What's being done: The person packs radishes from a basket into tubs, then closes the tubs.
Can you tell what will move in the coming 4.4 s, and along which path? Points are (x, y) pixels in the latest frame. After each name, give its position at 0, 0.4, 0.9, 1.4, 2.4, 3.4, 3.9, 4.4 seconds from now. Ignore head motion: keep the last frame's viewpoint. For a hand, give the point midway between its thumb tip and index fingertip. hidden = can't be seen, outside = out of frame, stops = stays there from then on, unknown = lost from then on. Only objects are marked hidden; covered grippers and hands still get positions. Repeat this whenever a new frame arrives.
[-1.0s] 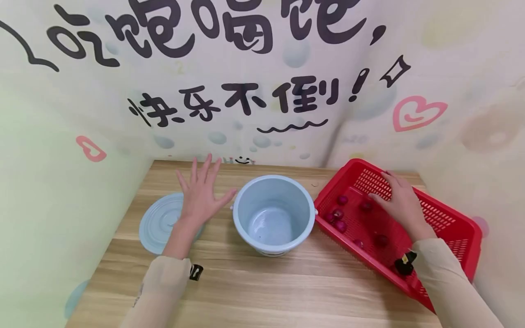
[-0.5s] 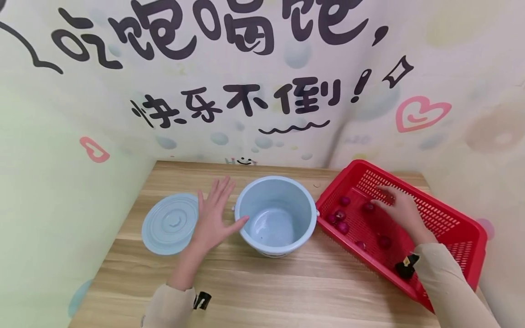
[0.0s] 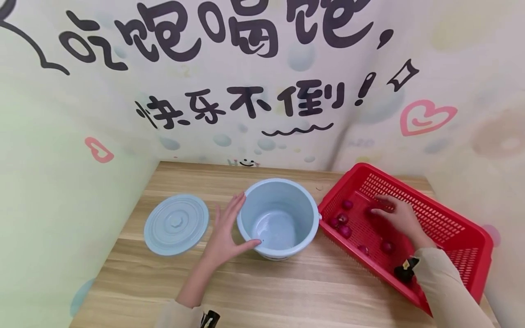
small red radish: (371, 211) (371, 211) (371, 210) (373, 206) (360, 200) (323, 207) (313, 210) (294, 224)
right hand: (372, 203) (371, 209) (372, 209) (374, 204) (361, 201) (324, 206) (314, 208) (316, 206)

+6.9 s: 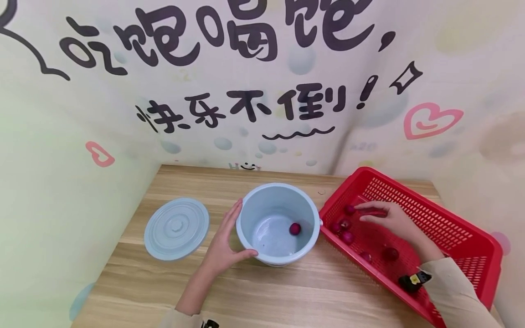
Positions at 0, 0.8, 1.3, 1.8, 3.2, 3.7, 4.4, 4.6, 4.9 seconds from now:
small red radish: (347, 237) (347, 237) (350, 243) (350, 243) (352, 219) (336, 211) (275, 227) stops
right hand: (357, 213) (349, 233) (346, 241) (347, 241) (350, 215) (334, 207) (314, 203) (318, 202) (325, 199)

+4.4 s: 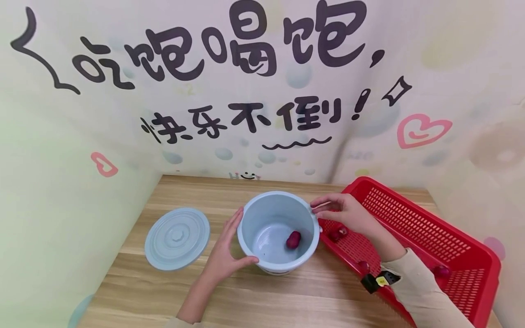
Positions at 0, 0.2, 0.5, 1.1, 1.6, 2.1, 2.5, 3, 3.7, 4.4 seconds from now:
right hand: (313, 209) (316, 208) (324, 205) (339, 201) (348, 203) (353, 205) (353, 207) (353, 209) (350, 213) (347, 218)

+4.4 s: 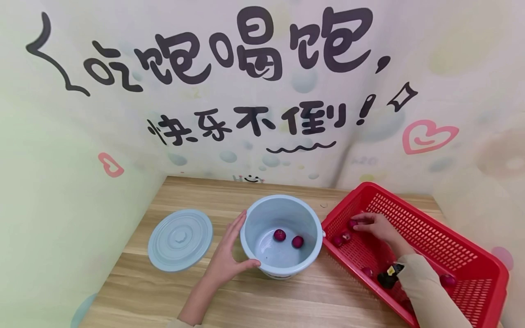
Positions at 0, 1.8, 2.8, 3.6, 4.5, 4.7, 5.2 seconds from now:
small red radish: (354, 223) (351, 215) (341, 214) (327, 219) (309, 234) (267, 236) (267, 236)
right hand: (351, 222) (349, 213) (339, 214) (325, 217) (313, 225) (314, 225) (321, 222)

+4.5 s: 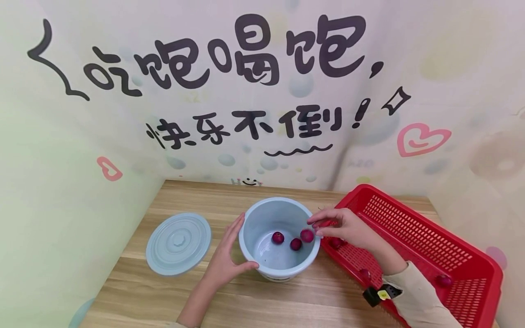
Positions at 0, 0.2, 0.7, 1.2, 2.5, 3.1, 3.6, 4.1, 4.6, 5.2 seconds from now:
small red radish: (307, 235) (265, 238) stops
right hand: (311, 226) (312, 226) (319, 223) (328, 222) (347, 222) (346, 224) (346, 225) (341, 236) stops

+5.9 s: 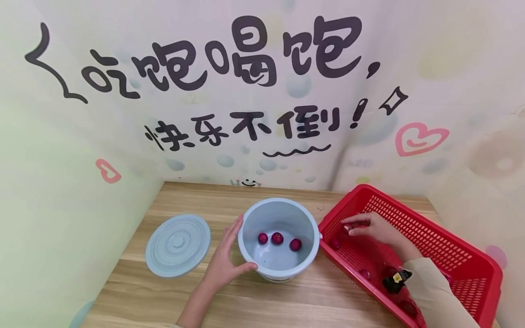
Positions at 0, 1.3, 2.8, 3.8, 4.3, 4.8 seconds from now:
small red radish: (348, 227) (325, 231) (299, 256) stops
right hand: (344, 228) (322, 230) (319, 222) (339, 221) (341, 224) (342, 228)

